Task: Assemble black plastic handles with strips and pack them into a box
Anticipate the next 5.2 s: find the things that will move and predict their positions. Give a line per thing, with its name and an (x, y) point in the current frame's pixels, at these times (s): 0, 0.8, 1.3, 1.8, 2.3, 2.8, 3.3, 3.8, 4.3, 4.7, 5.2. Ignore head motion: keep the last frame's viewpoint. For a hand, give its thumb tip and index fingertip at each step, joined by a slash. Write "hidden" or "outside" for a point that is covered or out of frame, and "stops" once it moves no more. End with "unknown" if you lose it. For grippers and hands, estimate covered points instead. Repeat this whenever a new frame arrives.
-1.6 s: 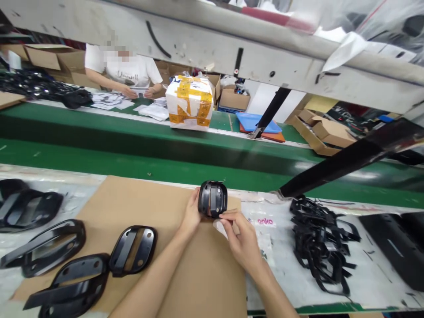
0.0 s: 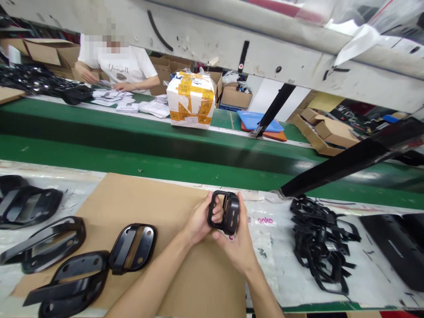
black plastic handle with base plate: (224, 212) (227, 215) (226, 221) (243, 206) (240, 206) (226, 209) (217, 203) (218, 209) stops
hammer with white tape-wrapped head: (238, 261) (238, 261) (238, 261) (238, 261) (238, 261) (238, 261) (243, 250) (237, 241) (237, 235) (235, 233) (232, 237)
left hand: (213, 191)/(217, 203) (218, 196)/(218, 204) (217, 198)/(213, 211) (223, 203)/(225, 214) (222, 204)/(222, 217) (224, 206)/(216, 219) (204, 198)/(206, 198) (208, 204)/(213, 197) (207, 205)/(213, 195) (209, 200)/(208, 193) (215, 200)/(213, 201)
right hand: (214, 228)/(239, 194) (224, 225)/(234, 192) (222, 232)/(230, 197) (236, 209)/(254, 188) (235, 209)/(251, 187) (217, 223)/(241, 189) (238, 251)/(236, 256) (235, 242)/(228, 233) (239, 243)/(234, 224) (238, 241)/(230, 225) (237, 249)/(228, 229)

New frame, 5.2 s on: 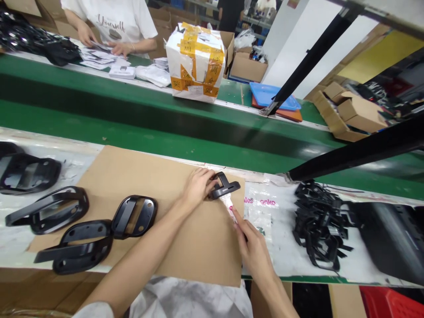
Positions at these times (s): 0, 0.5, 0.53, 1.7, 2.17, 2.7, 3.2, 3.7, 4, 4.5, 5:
black plastic handle with base plate: (223, 186) (224, 189) (226, 189) (219, 195) (223, 193) (248, 190) (224, 194) (224, 194) (220, 192) stops
hammer with white tape-wrapped head: (234, 216) (236, 219) (238, 218) (271, 234) (255, 225) (245, 232) (235, 239) (251, 238) (246, 233) (230, 223) (230, 222)
left hand: (218, 179)/(216, 180) (220, 181)/(217, 183) (220, 181)/(217, 183) (226, 192)/(216, 190) (232, 198)/(230, 185) (227, 202)/(221, 193) (218, 180)/(219, 178) (215, 181)/(216, 179) (214, 183)/(215, 179) (214, 182)/(209, 186) (215, 185)/(208, 188)
right hand: (238, 226)/(230, 208) (239, 229)/(231, 211) (240, 229)/(232, 211) (254, 238)/(259, 244) (234, 224)/(241, 224) unknown

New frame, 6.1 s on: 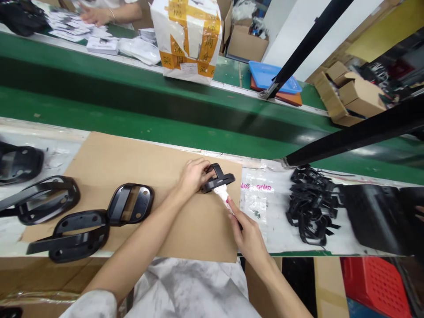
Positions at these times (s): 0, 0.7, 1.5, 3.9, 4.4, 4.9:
black plastic handle with base plate: (217, 179) (222, 176) (230, 170) hidden hidden hidden
black plastic handle with base plate: (76, 236) (76, 236) (76, 236) hidden (191, 182) (213, 163)
hammer with white tape-wrapped head: (230, 208) (238, 206) (241, 211) stops
right hand: (232, 215)/(225, 197) (245, 217)/(236, 204) (234, 191)/(232, 190) (217, 209)/(211, 209) (259, 207)/(250, 204) (296, 190)/(297, 194)

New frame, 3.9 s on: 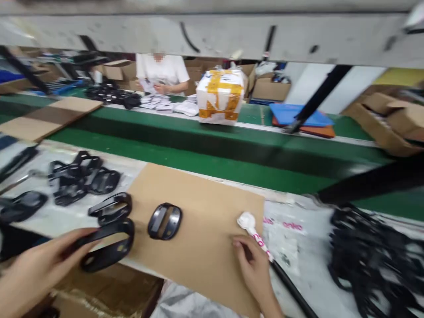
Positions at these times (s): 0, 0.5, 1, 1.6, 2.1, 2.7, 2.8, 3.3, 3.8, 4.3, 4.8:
black plastic handle with base plate: hidden (214, 207) (235, 192) (232, 188) (236, 190) (238, 200) (238, 200) (234, 202) stops
black U-shaped plastic strip: hidden hidden hidden (317, 214) (239, 194) (236, 188) (235, 187) (224, 197) (224, 199) stops
right hand: (238, 241)/(232, 240) (283, 246)/(273, 241) (337, 236)/(340, 242) (335, 203)/(341, 212) (242, 212)/(233, 211) (246, 207)/(241, 210) (261, 206)/(261, 197) (230, 207)/(237, 181) (229, 208)/(238, 186) stops

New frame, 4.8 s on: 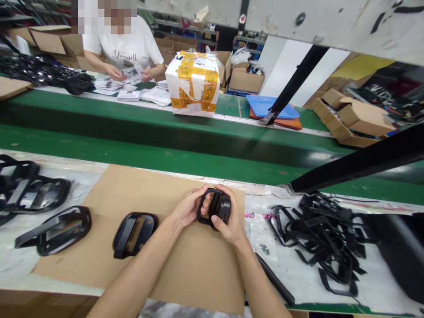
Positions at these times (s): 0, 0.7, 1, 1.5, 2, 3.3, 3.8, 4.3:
black plastic handle with base plate: (214, 207) (225, 202) (236, 200) (232, 198) (213, 201) (224, 207) (222, 209) (213, 199)
hammer with white tape-wrapped head: (264, 266) (264, 266) (264, 266) (264, 266) (264, 266) (235, 237) (238, 241) (258, 245)
black U-shaped plastic strip: (201, 205) (215, 193) (227, 188) (223, 188) (213, 194) (220, 198) (217, 199) (218, 203)
left hand: (212, 184)/(207, 198) (213, 185)/(215, 198) (220, 194)/(222, 203) (218, 191)/(218, 200) (208, 193)/(212, 188) (217, 198)/(220, 191) (211, 194)/(217, 191) (223, 194)/(220, 206)
right hand: (211, 216)/(218, 188) (226, 205)/(233, 183) (235, 200)/(250, 182) (232, 199)/(241, 183) (211, 219)/(220, 192) (237, 243)/(229, 222) (237, 244)/(231, 227) (241, 246)/(245, 241)

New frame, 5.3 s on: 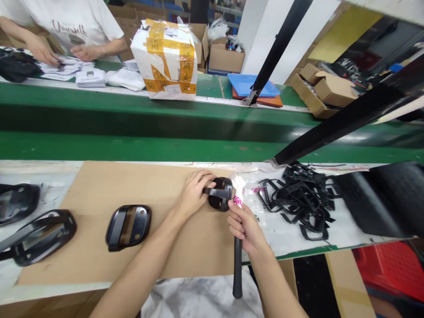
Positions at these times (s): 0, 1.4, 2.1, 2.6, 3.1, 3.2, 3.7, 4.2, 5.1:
black plastic handle with base plate: (219, 193) (216, 188) (216, 187) (216, 187) (215, 191) (215, 190) (217, 186) (225, 184) (224, 179)
hammer with white tape-wrapped head: (238, 230) (233, 215) (234, 216) (230, 216) (244, 216) (249, 213) (245, 209) (256, 227) (256, 227)
black U-shaped plastic strip: (213, 192) (212, 179) (212, 179) (211, 179) (211, 182) (208, 181) (206, 175) (215, 170) (213, 168)
left hand: (210, 184)/(217, 179) (208, 180)/(210, 175) (207, 179)/(208, 176) (208, 180)/(210, 174) (202, 181)/(206, 179) (204, 182)/(204, 187) (202, 174)/(201, 192) (207, 177)/(211, 188) (208, 181)/(207, 195)
right hand: (230, 201)/(234, 208) (228, 214)/(221, 202) (228, 215)/(221, 203) (229, 216)/(222, 203) (240, 215)/(235, 203) (245, 215)/(241, 202) (232, 210)/(239, 186) (213, 197)/(241, 167) (212, 191)/(234, 162)

